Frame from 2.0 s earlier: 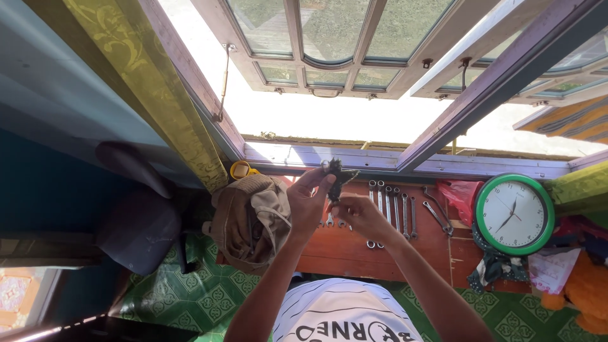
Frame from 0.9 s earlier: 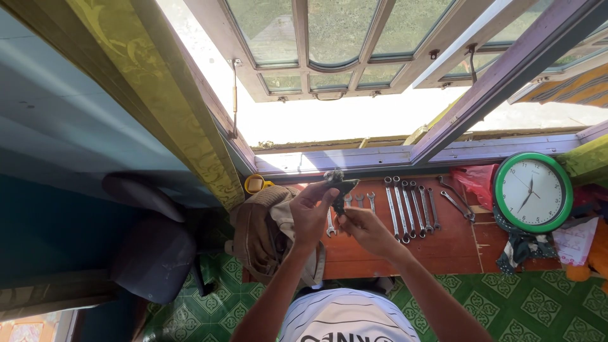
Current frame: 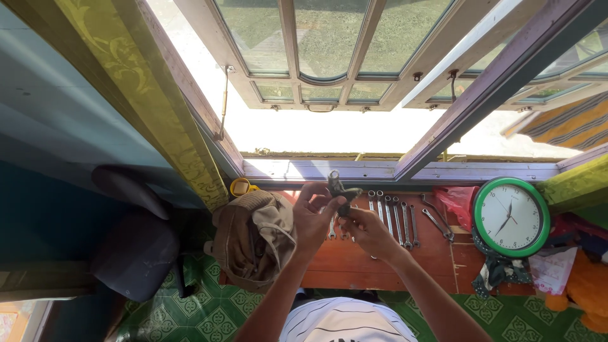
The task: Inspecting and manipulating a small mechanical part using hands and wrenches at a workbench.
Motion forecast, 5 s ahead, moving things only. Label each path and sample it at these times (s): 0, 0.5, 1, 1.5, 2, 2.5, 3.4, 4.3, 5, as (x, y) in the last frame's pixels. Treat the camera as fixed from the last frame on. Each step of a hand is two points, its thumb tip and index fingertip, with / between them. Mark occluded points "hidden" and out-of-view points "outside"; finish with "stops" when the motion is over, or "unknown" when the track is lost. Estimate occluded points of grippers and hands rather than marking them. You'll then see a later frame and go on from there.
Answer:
silver ring wrench: (339, 198) (338, 191) (327, 199) (321, 189) (323, 195) (325, 201) (359, 204) (355, 209) (327, 206)
dark green scouring pad: (343, 197) (343, 191) (328, 194) (324, 193) (324, 196) (328, 198) (368, 204) (361, 208) (333, 205)
left hand: (342, 200)/(330, 189) (342, 196)/(331, 191) (326, 194)/(319, 189) (322, 198)/(316, 192) (322, 196)/(318, 190) (326, 197)/(321, 191) (362, 212)/(361, 204) (357, 209)/(352, 205) (330, 213)/(327, 208)
right hand: (341, 221)/(339, 226) (342, 216)/(341, 220) (330, 222)/(329, 225) (323, 213)/(319, 212) (322, 219)/(321, 221) (333, 223)/(333, 226) (364, 225)/(361, 235) (360, 232)/(359, 238) (331, 229)/(328, 235)

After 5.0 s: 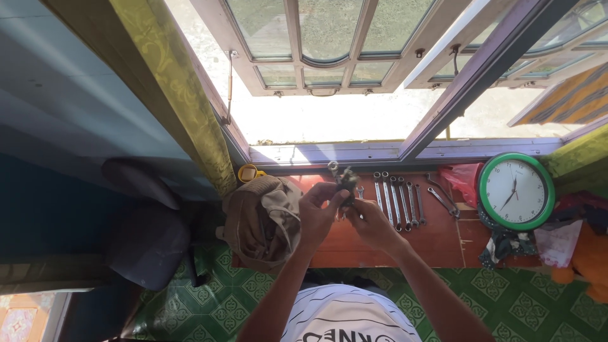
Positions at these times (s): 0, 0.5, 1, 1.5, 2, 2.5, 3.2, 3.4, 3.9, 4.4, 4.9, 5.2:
silver ring wrench: (340, 187) (337, 190) (328, 191) (330, 190) (331, 194) (357, 195) (368, 193) (365, 209) (377, 216) (387, 214) (389, 215) (369, 201)
dark green scouring pad: (347, 185) (345, 189) (330, 186) (330, 184) (329, 182) (360, 179) (376, 196) (367, 198) (373, 202) (389, 200) (392, 199) (377, 188)
left hand: (344, 193)/(340, 188) (341, 194)/(337, 190) (332, 188)/(325, 184) (325, 191)/(322, 178) (328, 187)/(324, 177) (356, 187)/(354, 179) (372, 206)/(369, 198) (362, 204)/(360, 196) (374, 211)/(373, 207) (389, 207)/(388, 201) (388, 206)/(387, 198) (370, 193)/(371, 185)
right hand: (345, 209)/(343, 216) (340, 212)/(338, 219) (330, 212)/(328, 219) (328, 210)/(326, 218) (331, 213)/(329, 220) (358, 216)/(355, 223) (374, 212)/(376, 227) (375, 226)/(376, 244) (387, 230)/(381, 232) (394, 230)/(394, 222) (384, 237)/(379, 231) (372, 223)/(370, 212)

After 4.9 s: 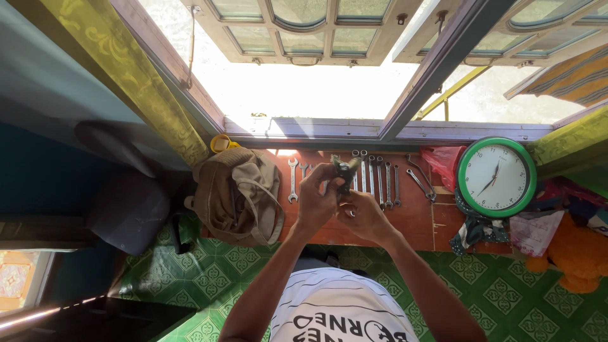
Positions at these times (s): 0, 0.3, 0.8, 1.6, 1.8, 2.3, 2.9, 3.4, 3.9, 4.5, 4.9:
silver ring wrench: (345, 190) (326, 175) (310, 173) (297, 169) (297, 175) (291, 174) (303, 170) (298, 178) (294, 181) (293, 182) (288, 187)
dark green scouring pad: (344, 173) (328, 160) (315, 157) (299, 158) (298, 159) (291, 158) (299, 168) (295, 168) (289, 166) (292, 167) (284, 167)
left hand: (339, 179)/(339, 171) (321, 165)/(321, 156) (308, 158)/(313, 149) (290, 159)/(294, 150) (290, 163)/(293, 151) (284, 162)/(288, 153) (293, 173)/(298, 162) (293, 174)/(294, 163) (287, 168)/(285, 160) (291, 170)/(289, 164) (291, 169)/(287, 167)
right hand: (338, 212)/(334, 205) (326, 196)/(325, 186) (305, 194)/(303, 196) (295, 184)/(292, 190) (299, 186)/(298, 200) (291, 186)/(288, 197) (300, 186)/(300, 196) (296, 191)/(295, 199) (291, 198)/(295, 208) (290, 197)/(293, 204) (283, 201)/(286, 207)

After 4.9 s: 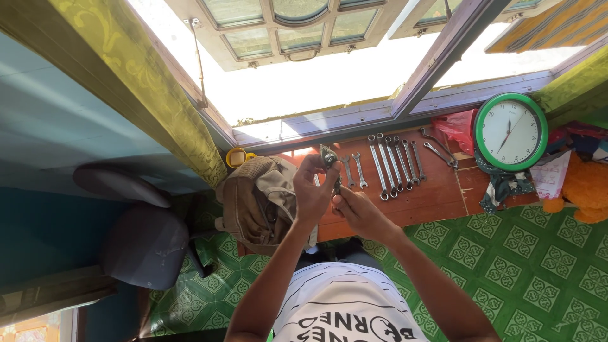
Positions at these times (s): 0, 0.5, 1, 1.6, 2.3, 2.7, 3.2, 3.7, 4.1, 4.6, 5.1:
silver ring wrench: (334, 183) (339, 183) (352, 173) (362, 187) (375, 185) (378, 186) (386, 172) (391, 176) (384, 176) (374, 174) (360, 179)
dark green scouring pad: (331, 164) (344, 159) (351, 159) (370, 166) (384, 168) (389, 169) (401, 166) (401, 174) (396, 169) (396, 176) (378, 179)
left hand: (338, 165)/(333, 164) (334, 161)/(336, 149) (347, 169)/(345, 161) (361, 168)/(360, 153) (378, 171)/(374, 155) (381, 170)/(378, 154) (395, 172)/(389, 157) (392, 175)/(390, 156) (390, 174)/(387, 159) (390, 178)/(390, 171) (369, 180)/(370, 173)
right hand: (334, 199)/(336, 205) (337, 196)/(341, 205) (351, 184)/(345, 180) (368, 204)/(365, 201) (381, 200)/(381, 195) (383, 202)/(380, 197) (390, 190)/(392, 189) (392, 197)/(387, 193) (392, 194)/(384, 193) (384, 194)/(376, 193) (372, 187)/(370, 200)

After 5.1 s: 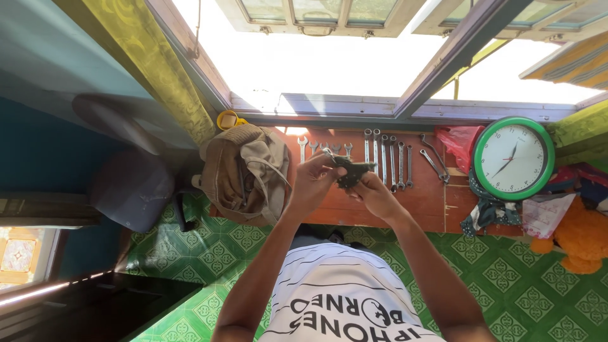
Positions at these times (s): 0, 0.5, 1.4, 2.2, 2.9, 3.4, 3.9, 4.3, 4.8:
silver ring wrench: (340, 169) (314, 162) (359, 177) (410, 180) (421, 175) (431, 172) (450, 170) (435, 185) (408, 187)
dark green scouring pad: (352, 171) (323, 160) (348, 197) (379, 185) (403, 199) (418, 201) (433, 193) (440, 166) (415, 180)
left hand: (344, 170)/(346, 163) (315, 160)/(319, 158) (347, 190)/(341, 193) (376, 183)/(374, 178) (407, 202)/(403, 190) (420, 196)/(413, 192) (429, 188)/(429, 182) (439, 182)/(439, 164) (418, 187)/(418, 173)
right hand: (349, 179)/(345, 191) (326, 173)/(320, 184) (376, 170)/(366, 167) (407, 178)/(404, 176) (408, 182)/(408, 175) (424, 183)/(422, 173) (444, 178)/(441, 175) (435, 191)/(429, 190) (416, 192)/(412, 199)

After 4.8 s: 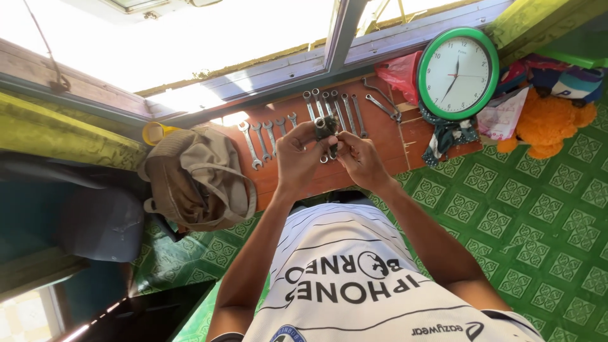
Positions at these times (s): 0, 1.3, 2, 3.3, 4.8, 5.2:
silver ring wrench: (327, 141) (296, 160) (280, 146) (275, 154) (269, 144) (285, 142)
dark green scouring pad: (329, 132) (281, 163) (270, 135) (292, 175) (291, 169) (311, 143)
left hand: (333, 139)/(329, 124) (280, 148)/(274, 156) (252, 140)/(274, 129) (260, 145)/(270, 146) (256, 134)/(264, 136) (281, 133)/(284, 129)
right hand: (336, 143)/(335, 151) (296, 168)/(302, 168) (286, 156)/(284, 163) (297, 160)/(303, 180) (285, 166)/(291, 173) (309, 145)/(305, 145)

